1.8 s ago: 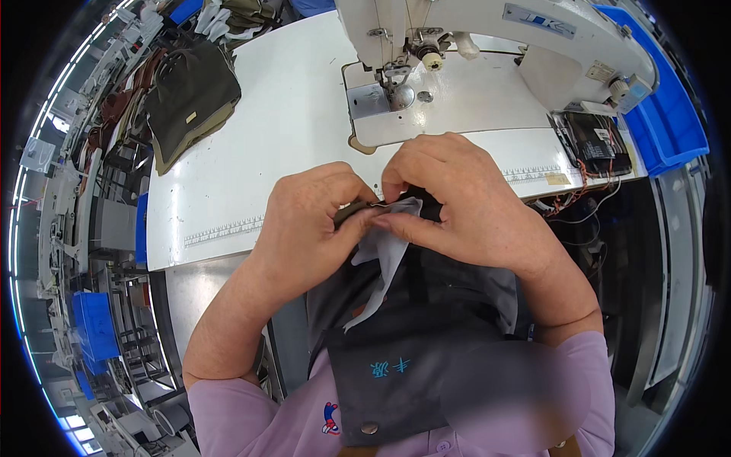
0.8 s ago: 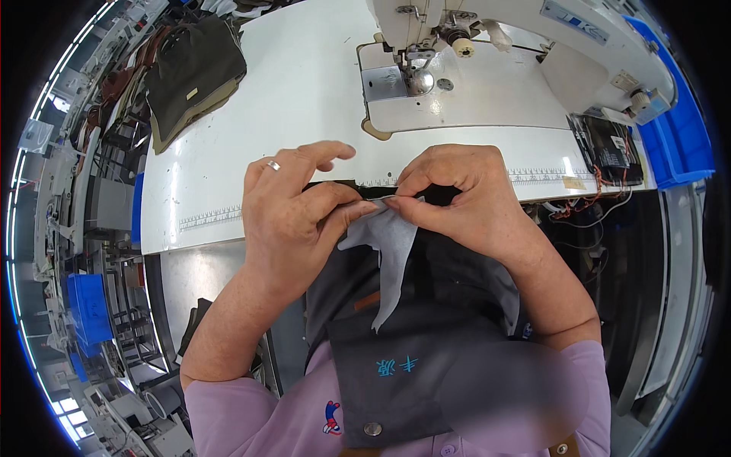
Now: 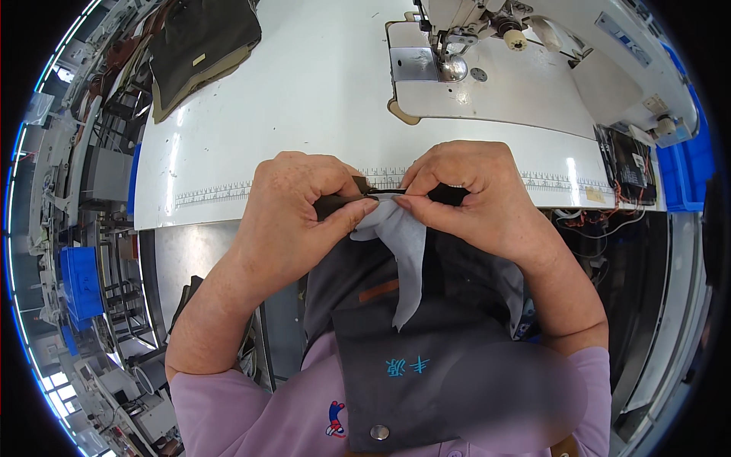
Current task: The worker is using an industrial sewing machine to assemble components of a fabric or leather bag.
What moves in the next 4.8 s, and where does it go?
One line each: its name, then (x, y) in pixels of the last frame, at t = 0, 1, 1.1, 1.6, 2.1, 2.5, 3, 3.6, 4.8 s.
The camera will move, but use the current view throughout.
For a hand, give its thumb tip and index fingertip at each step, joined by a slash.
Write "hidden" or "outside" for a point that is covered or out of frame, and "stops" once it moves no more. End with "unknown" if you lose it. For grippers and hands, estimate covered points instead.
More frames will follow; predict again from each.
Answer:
dark olive bag panel with handle and grey lining: (391, 221) (389, 216) (392, 213) (451, 213) (445, 196) (450, 172) (448, 166) (447, 166) (443, 161)
left hand: (363, 210)/(343, 210) (367, 196)/(364, 183) (370, 195)/(366, 183) (427, 186)/(420, 176) (448, 100)/(427, 91) (446, 120)/(450, 103) (442, 112)/(448, 90) (441, 112)/(447, 90) (436, 106)/(443, 83)
right hand: (409, 201)/(420, 196) (410, 199)/(423, 191) (409, 191)/(423, 181) (479, 187)/(482, 170) (484, 119)/(466, 103) (475, 111)/(457, 91) (469, 95)/(452, 84) (468, 97)/(448, 82) (459, 93)/(446, 78)

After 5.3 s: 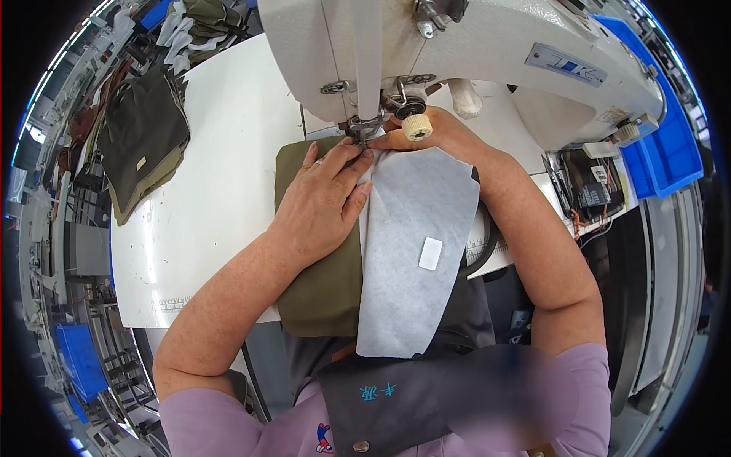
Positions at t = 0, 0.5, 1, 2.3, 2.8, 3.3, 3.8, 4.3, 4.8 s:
dark olive bag panel with handle and grey lining: (377, 240) (313, 225) (280, 189) (284, 182) (284, 183) (287, 183) (288, 184) (283, 181) (277, 170)
left hand: (363, 185)/(368, 157) (316, 173)/(347, 151) (352, 207)/(351, 167) (335, 168)/(331, 128) (339, 170)/(348, 153) (340, 157)/(349, 149) (341, 171)/(356, 164) (346, 171)/(351, 163) (349, 166)/(354, 157)
right hand: (388, 164)/(372, 145) (385, 169)/(378, 160) (376, 194)/(376, 166) (374, 179)/(372, 158) (376, 168)/(373, 159) (389, 177)/(386, 173) (392, 176)/(389, 169) (390, 175)/(384, 167) (392, 170)/(380, 159)

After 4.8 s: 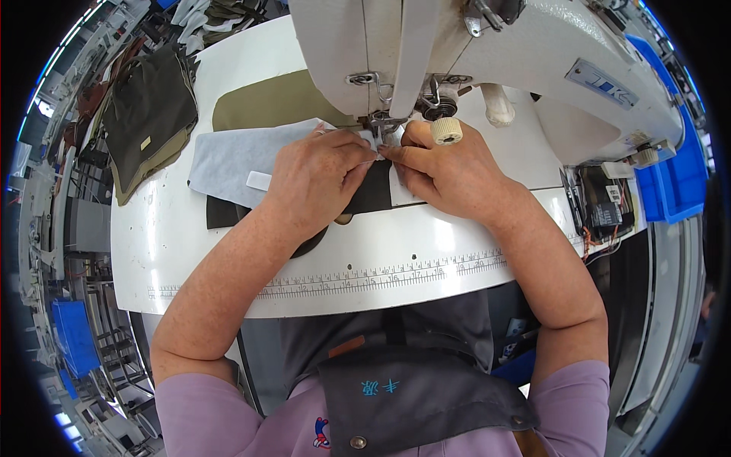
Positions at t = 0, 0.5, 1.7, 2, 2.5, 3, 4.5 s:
dark olive bag panel with handle and grey lining: (286, 160) (287, 149) (291, 162) (274, 197) (235, 319) (312, 324) (341, 274)
left hand: (361, 161)/(367, 152) (360, 149)/(366, 140) (356, 153)/(363, 145) (330, 186)/(330, 179) (202, 252)/(190, 248) (262, 305)/(236, 300) (291, 288)/(252, 237)
right hand: (406, 169)/(394, 157) (414, 138)/(416, 131) (422, 99)/(414, 132) (409, 108)/(413, 136) (381, 315)/(368, 248) (433, 292)/(439, 281) (349, 197)/(350, 167)

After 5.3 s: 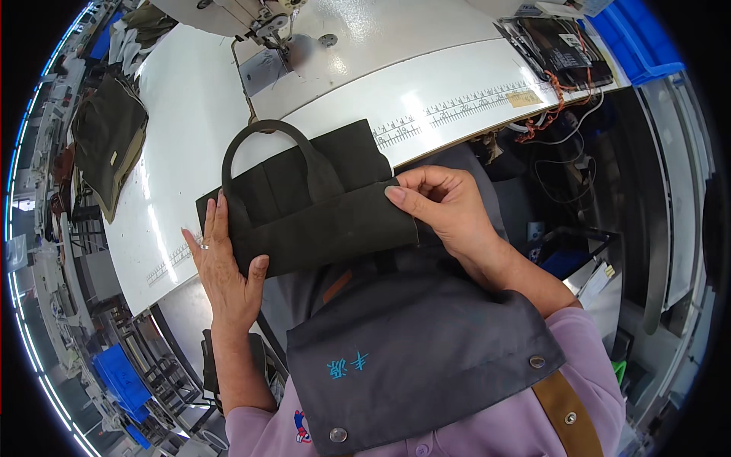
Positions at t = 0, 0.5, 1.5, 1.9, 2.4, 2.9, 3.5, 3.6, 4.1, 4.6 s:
dark olive bag panel with handle and grey lining: (311, 206) (305, 198) (314, 219) (318, 227) (319, 226) (315, 227) (304, 245) (300, 258) (211, 306) (191, 339)
left hand: (273, 255)/(219, 197) (279, 259)/(219, 198) (260, 267)/(192, 224) (261, 258)/(217, 221) (258, 245)/(219, 215) (241, 284)/(225, 254) (237, 280)/(227, 250) (262, 290)/(245, 256) (190, 320)/(192, 310) (175, 349)/(179, 348)
right hand: (388, 192)/(388, 200) (396, 183)/(390, 171) (392, 201)/(387, 197) (396, 195)/(396, 204) (407, 189)/(388, 201) (393, 199)/(398, 205) (396, 209)/(394, 222) (390, 231)/(394, 231) (376, 173)/(376, 180) (363, 151)/(363, 161)

